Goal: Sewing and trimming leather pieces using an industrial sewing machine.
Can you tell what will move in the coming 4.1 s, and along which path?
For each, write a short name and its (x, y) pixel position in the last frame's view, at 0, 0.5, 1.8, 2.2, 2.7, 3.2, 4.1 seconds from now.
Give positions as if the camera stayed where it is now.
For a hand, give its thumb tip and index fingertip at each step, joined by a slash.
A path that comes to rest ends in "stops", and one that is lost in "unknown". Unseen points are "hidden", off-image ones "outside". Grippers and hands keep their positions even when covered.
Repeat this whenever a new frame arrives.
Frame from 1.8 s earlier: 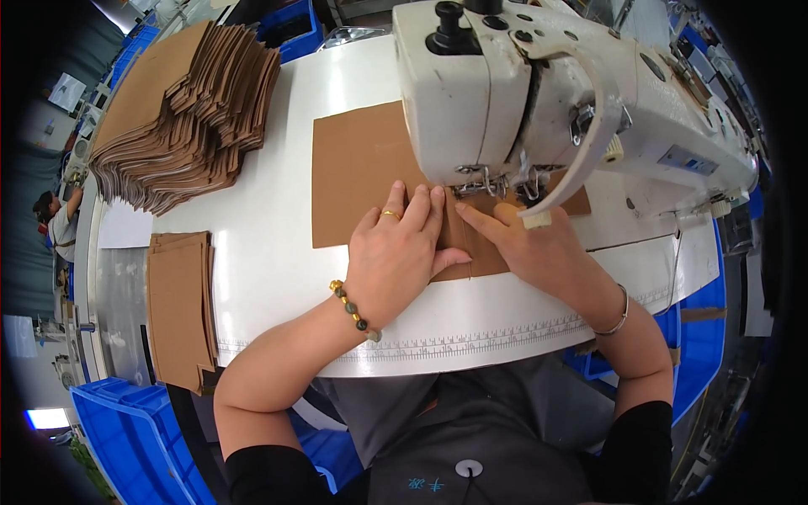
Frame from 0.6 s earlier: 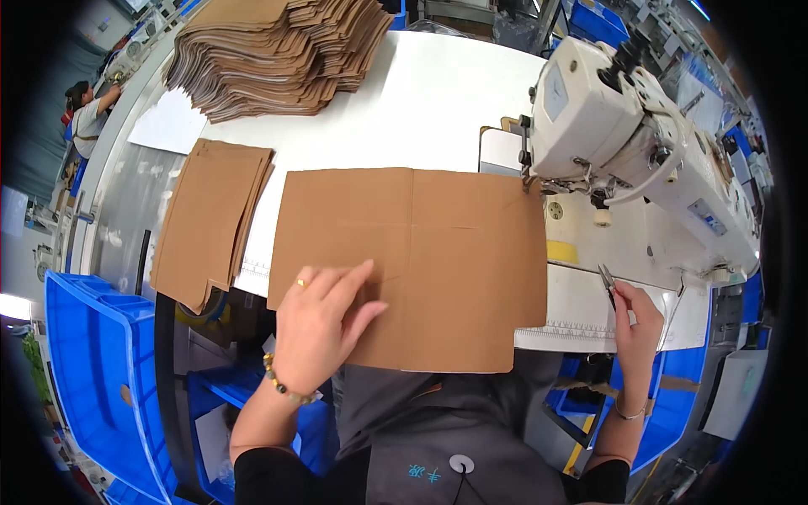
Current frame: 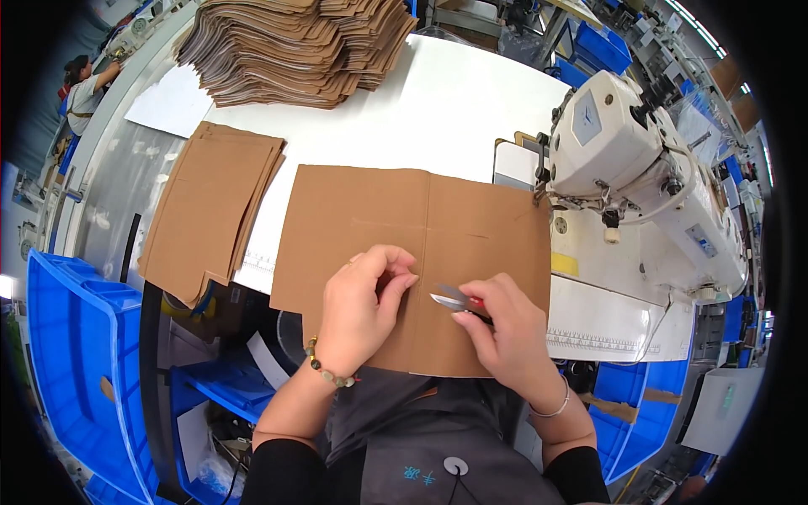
brown leather panel: (420, 263) (420, 263) (420, 263) (420, 263) (412, 263) (224, 168) outside
red and black thread snips: (462, 303) (435, 287) (604, 299) (599, 298) (591, 299) (588, 302) (612, 279)
left hand: (406, 277)/(402, 265) (406, 277)/(400, 269) (297, 329)/(294, 327) (287, 323)/(281, 319) (311, 328)/(321, 335) (94, 196)/(104, 190) (215, 93)/(205, 84)
right hand: (461, 314)/(468, 292) (441, 302)/(447, 289) (601, 305)/(603, 295) (597, 303)/(599, 292) (590, 302)/(591, 292) (586, 304)/(589, 294) (617, 288)/(621, 276)

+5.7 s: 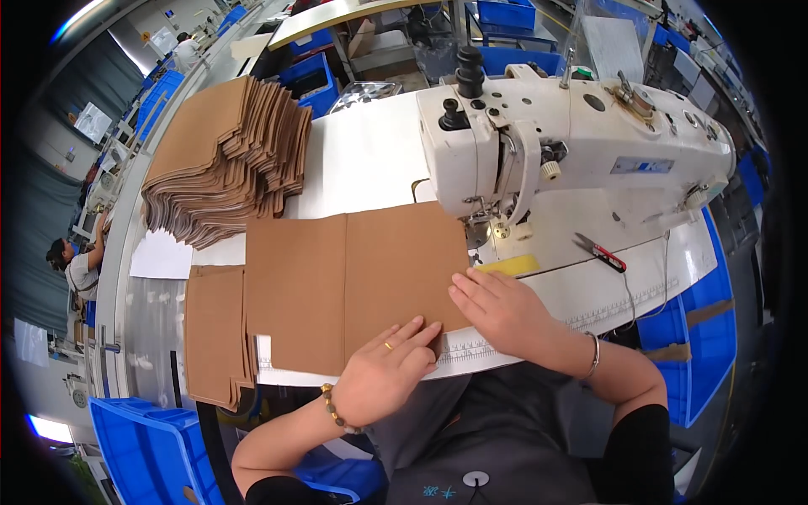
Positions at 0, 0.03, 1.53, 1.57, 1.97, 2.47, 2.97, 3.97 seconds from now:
brown leather panel: (353, 285) (354, 288) (465, 246) (465, 245) (465, 243) (470, 236) (473, 235) (487, 227)
left hand: (428, 369)/(419, 360) (427, 367)/(419, 354) (466, 290)/(467, 254) (465, 285)/(467, 252) (449, 266)/(462, 240) (463, 287)/(471, 247) (470, 288)/(453, 236) (473, 285)/(447, 248)
right hand: (474, 313)/(456, 288) (478, 309)/(461, 284) (485, 234)/(491, 232) (486, 237)/(492, 234) (489, 273)/(479, 263) (506, 277)/(490, 253) (645, 230)/(638, 208) (748, 158)/(739, 156)

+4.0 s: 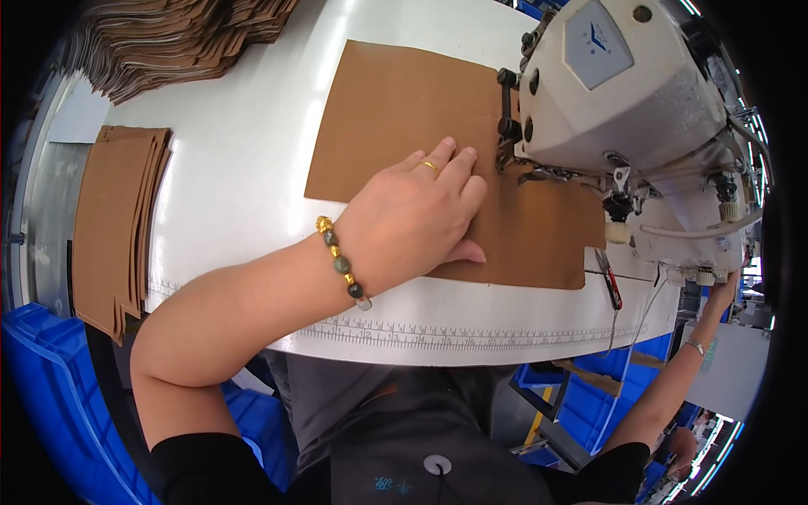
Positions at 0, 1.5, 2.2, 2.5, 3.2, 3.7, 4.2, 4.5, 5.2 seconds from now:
left hand: (472, 247)/(459, 186) (471, 245)/(459, 186) (465, 248)/(454, 188) (457, 249)/(443, 187) (454, 248)/(440, 187) (457, 236)/(439, 176) (459, 236)/(441, 175) (460, 233)/(447, 170) (463, 228)/(448, 166)
right hand: (737, 271)/(730, 261) (734, 271)/(729, 260) (719, 286)/(719, 281) (531, 220)/(519, 190) (501, 232)/(481, 204) (505, 226)/(486, 194) (511, 227)/(490, 195) (516, 227)/(491, 189) (529, 218)/(516, 190)

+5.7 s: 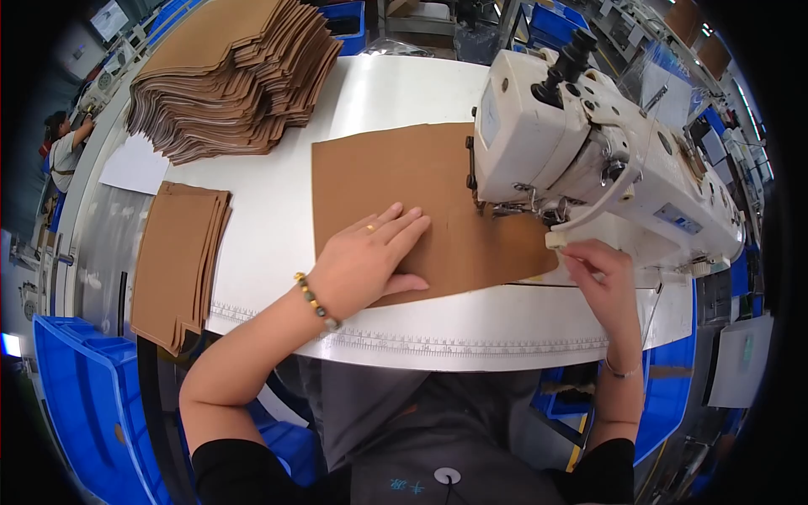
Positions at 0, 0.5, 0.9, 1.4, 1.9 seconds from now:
brown leather panel: (432, 212) (355, 286) stops
red and black thread snips: (604, 294) (608, 295) (535, 314) (373, 302) (370, 303)
left hand: (419, 285)/(421, 220) (353, 345)/(318, 308) (341, 309)/(328, 307) (337, 301)/(325, 278) (342, 305)/(332, 282)
right hand: (570, 266)/(566, 251) (614, 302)/(614, 289) (525, 323)/(525, 300) (385, 319)/(375, 290) (385, 315)/(374, 294)

